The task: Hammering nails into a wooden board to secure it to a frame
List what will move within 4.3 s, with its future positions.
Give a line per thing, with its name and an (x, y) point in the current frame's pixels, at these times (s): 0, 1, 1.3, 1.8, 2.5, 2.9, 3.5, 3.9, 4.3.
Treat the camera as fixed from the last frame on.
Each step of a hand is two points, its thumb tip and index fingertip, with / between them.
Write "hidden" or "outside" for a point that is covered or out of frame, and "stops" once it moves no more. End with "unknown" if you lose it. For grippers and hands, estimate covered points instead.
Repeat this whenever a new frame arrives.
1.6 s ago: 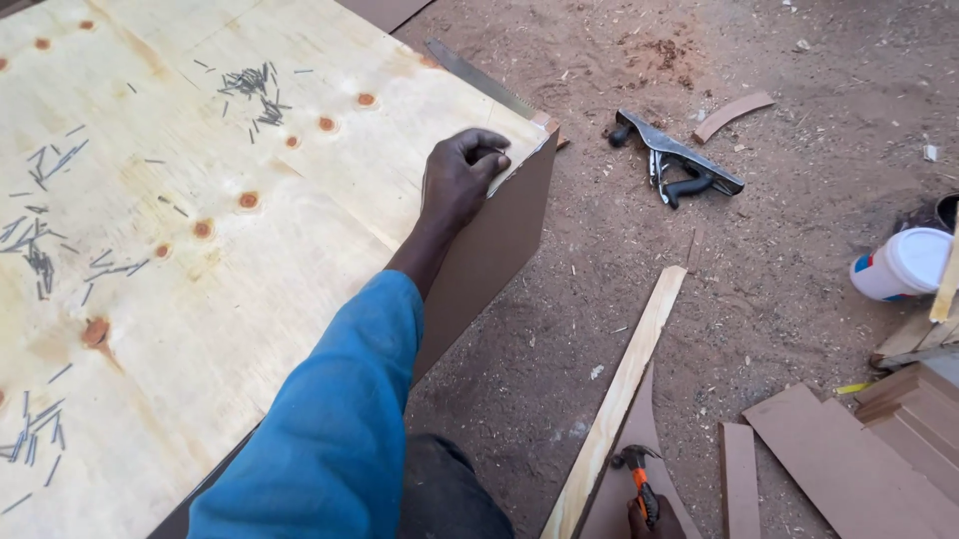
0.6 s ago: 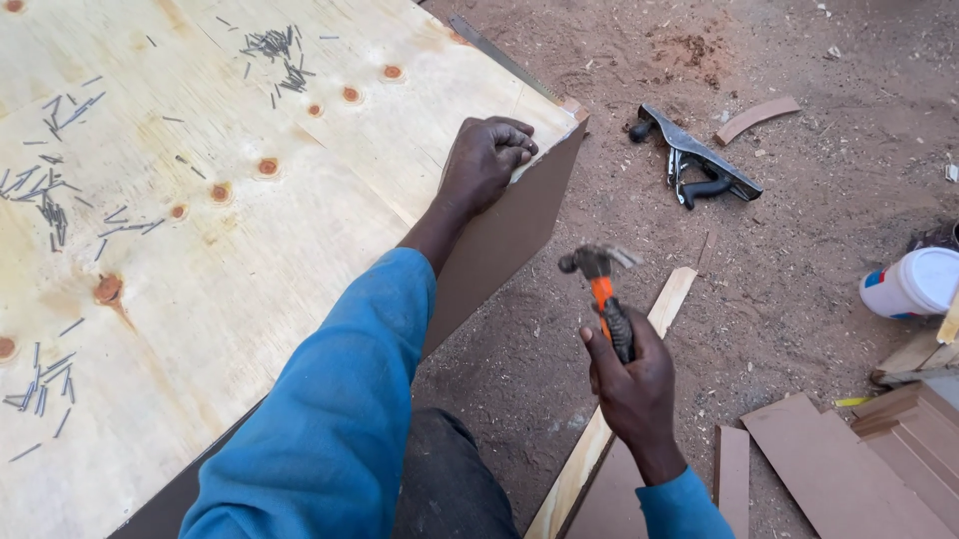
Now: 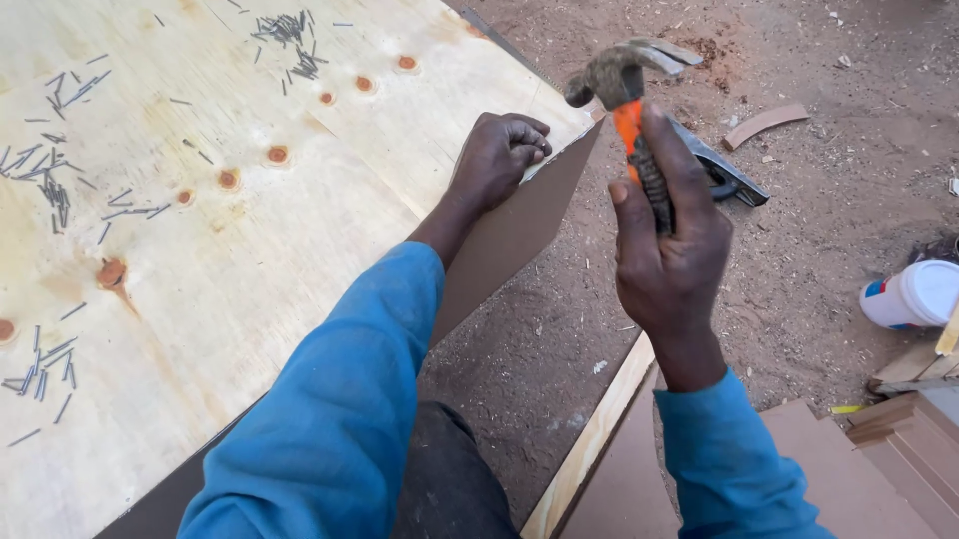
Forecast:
claw hammer with orange and black handle: (631, 126) (636, 115) (588, 140) (557, 150) (439, 130) (410, 117) (423, 112) (393, 127) (399, 116)
left hand: (543, 162)/(546, 156) (513, 144)/(534, 131) (508, 138)/(525, 130) (502, 148)/(518, 138) (384, 364)/(395, 341) outside outside (87, 351)/(80, 331) (112, 321)/(99, 328)
right hand: (620, 181)/(648, 118) (606, 169)/(625, 120) (557, 187)/(567, 132) (551, 185)/(554, 137) (442, 147)/(433, 115) (422, 138)/(413, 105) (436, 131)/(431, 132) (406, 153)/(396, 121) (404, 145)/(410, 108)

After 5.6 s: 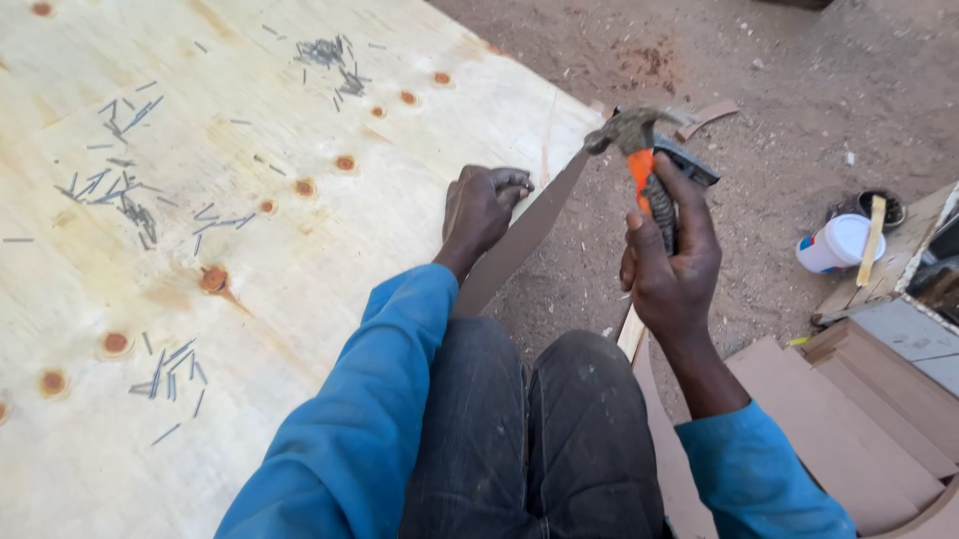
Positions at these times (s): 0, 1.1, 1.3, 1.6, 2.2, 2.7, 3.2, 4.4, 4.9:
claw hammer with orange and black handle: (641, 169) (563, 175) (569, 181) (582, 150) (575, 131) (536, 199) stops
small steel nail: hidden hidden hidden hidden hidden hidden hidden (376, 264) (481, 233)
left hand: (523, 192)/(528, 188) (520, 193)/(525, 190) (517, 197)/(522, 195) (520, 215)/(488, 154) (498, 225)/(487, 167) (505, 225)/(495, 166) (511, 253)/(498, 194) (386, 268)/(392, 258) (482, 237)/(484, 228)
right hand: (641, 211)/(666, 157) (566, 211)/(575, 164) (563, 220)/(570, 174) (580, 206)/(592, 154) (565, 184)/(587, 130) (537, 231)/(540, 193) (542, 225)/(564, 194) (536, 226)/(552, 190) (535, 226)/(546, 185)

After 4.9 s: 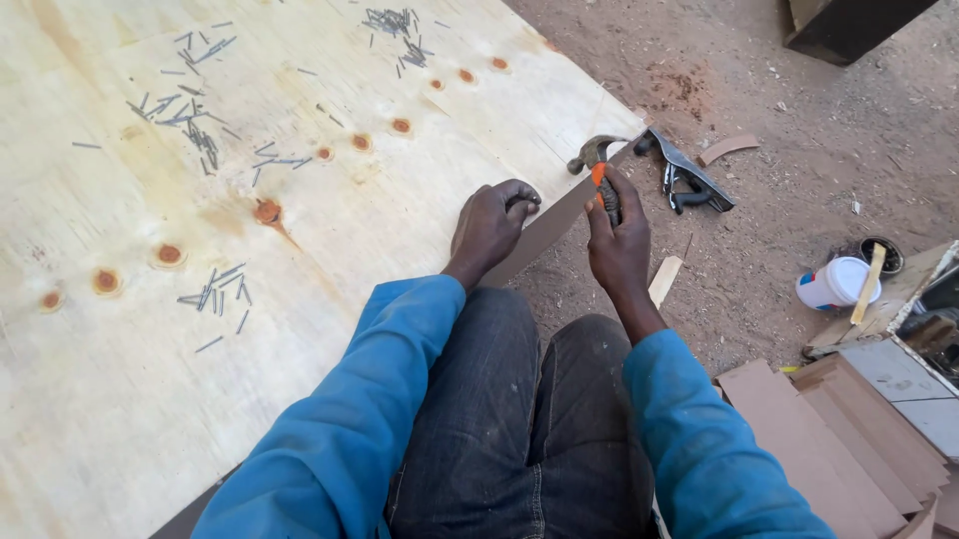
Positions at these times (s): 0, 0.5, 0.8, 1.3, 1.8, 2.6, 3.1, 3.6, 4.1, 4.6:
claw hammer with orange and black handle: (601, 177) (610, 173) (586, 181) (555, 215) (591, 190) (571, 211) (553, 229) (557, 222) (554, 219) (554, 233)
small steel nail: hidden hidden hidden hidden hidden hidden hidden (251, 245) (489, 238) (488, 241)
left hand: (534, 209)/(537, 202) (526, 211)/(532, 209) (522, 209)/(530, 209) (519, 209)/(525, 211) (503, 195)/(524, 180) (477, 236)/(483, 211) (218, 295)/(214, 301) (258, 250)/(250, 236) (486, 240)/(492, 233) (486, 242)/(494, 242)
right hand: (590, 204)/(607, 166) (606, 206)/(625, 155) (581, 220)/(597, 171) (556, 247)/(567, 203) (569, 231)/(591, 186) (557, 241)/(577, 208) (548, 259)/(563, 223) (549, 251)/(568, 215) (549, 248)/(566, 211) (551, 265)/(565, 219)

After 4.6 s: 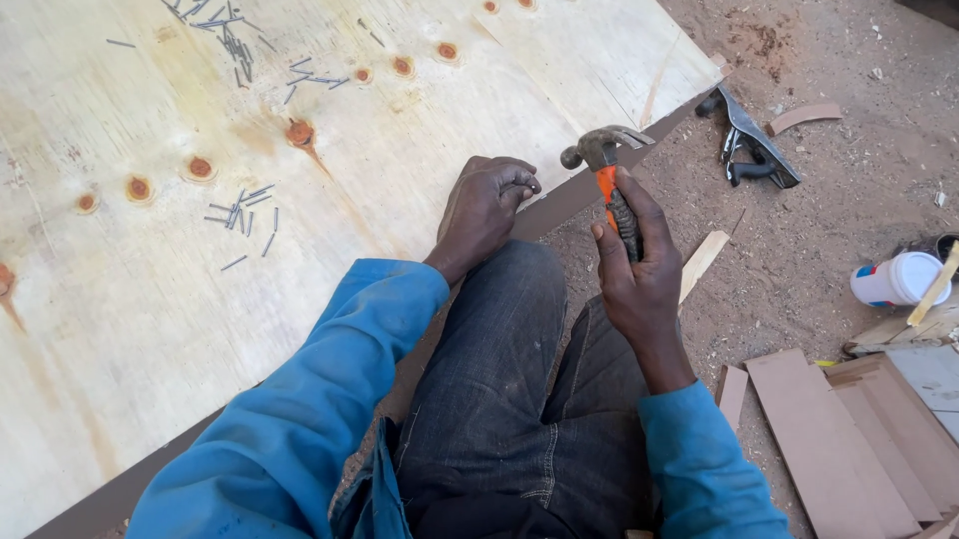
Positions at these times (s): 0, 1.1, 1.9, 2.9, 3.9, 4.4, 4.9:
claw hammer with orange and black handle: (608, 184) (629, 208) (559, 216) (566, 216) (538, 235) (550, 234) (557, 253)
small steel nail: (532, 189) (526, 215) hidden hidden hidden hidden hidden
left hand: (529, 190)/(537, 191) (525, 198)/(532, 202) (286, 230)/(279, 239) (302, 230)/(296, 233) (473, 230)/(479, 229) stops
right hand: (599, 219)/(624, 170) (614, 244)/(645, 191) (567, 246)/(584, 199) (556, 248)/(576, 201) (535, 277)/(552, 221) (549, 281)/(571, 216) (542, 303)/(573, 243)

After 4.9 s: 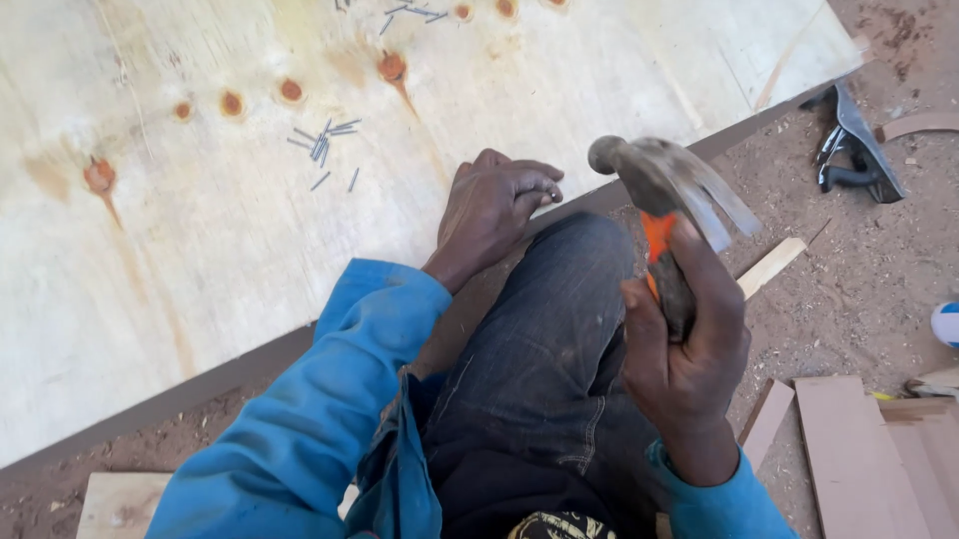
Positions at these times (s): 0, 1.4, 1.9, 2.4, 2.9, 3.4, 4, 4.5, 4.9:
claw hammer with orange and black handle: (659, 234) (604, 218) (688, 213) (582, 217) (596, 231) (609, 233) (602, 227) (610, 234) (578, 272)
small steel nail: (354, 180) (354, 180) (354, 180) (354, 180) (354, 180) (354, 180) (402, 203) (471, 224) (489, 241)
left hand: (557, 201)/(556, 199) (539, 227)/(548, 152) (536, 223)/(545, 155) (534, 232)/(542, 160) (519, 244)/(514, 174) (360, 198)/(348, 188) (400, 206)/(409, 190) (465, 219)/(476, 215) (485, 238)/(491, 247)
right hand: (630, 285)/(682, 225) (604, 270)/(623, 203) (646, 259)/(677, 219) (578, 261)/(607, 209) (575, 264)/(607, 218) (594, 264)/(623, 222) (586, 259)/(616, 216) (608, 280)/(632, 222) (573, 320)/(594, 257)

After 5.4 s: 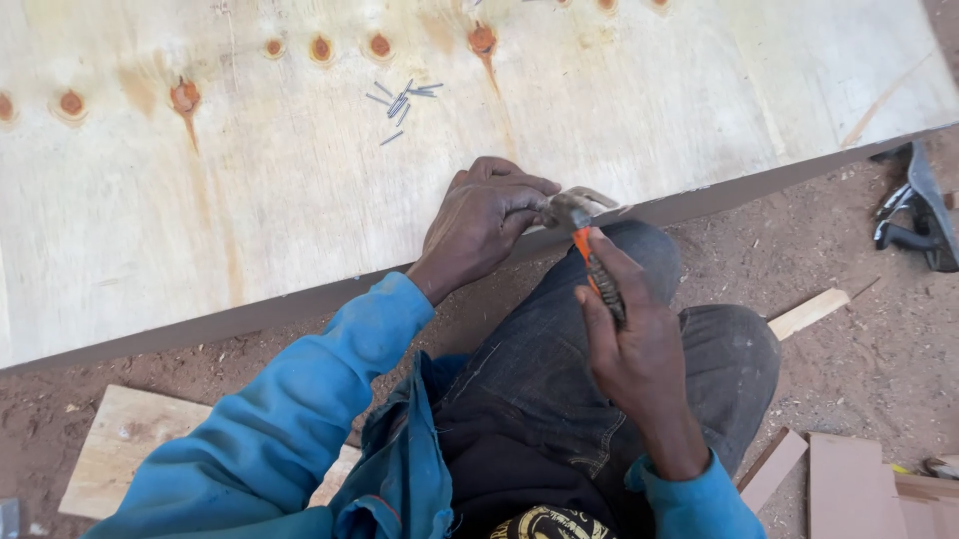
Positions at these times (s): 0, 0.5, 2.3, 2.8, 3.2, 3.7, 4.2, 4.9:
claw hammer with orange and black handle: (584, 244) (628, 238) hidden hidden hidden (575, 19) (543, 35) (538, 35)
left hand: (546, 216)/(552, 224) (450, 168)/(449, 137) (224, 254)/(225, 242) (279, 397)/(285, 396) (192, 496)/(207, 492) (187, 489)/(206, 483) (250, 293)/(258, 266) (308, 231)/(316, 209)
right hand: (594, 295)/(615, 239) (622, 286)/(658, 230) unknown

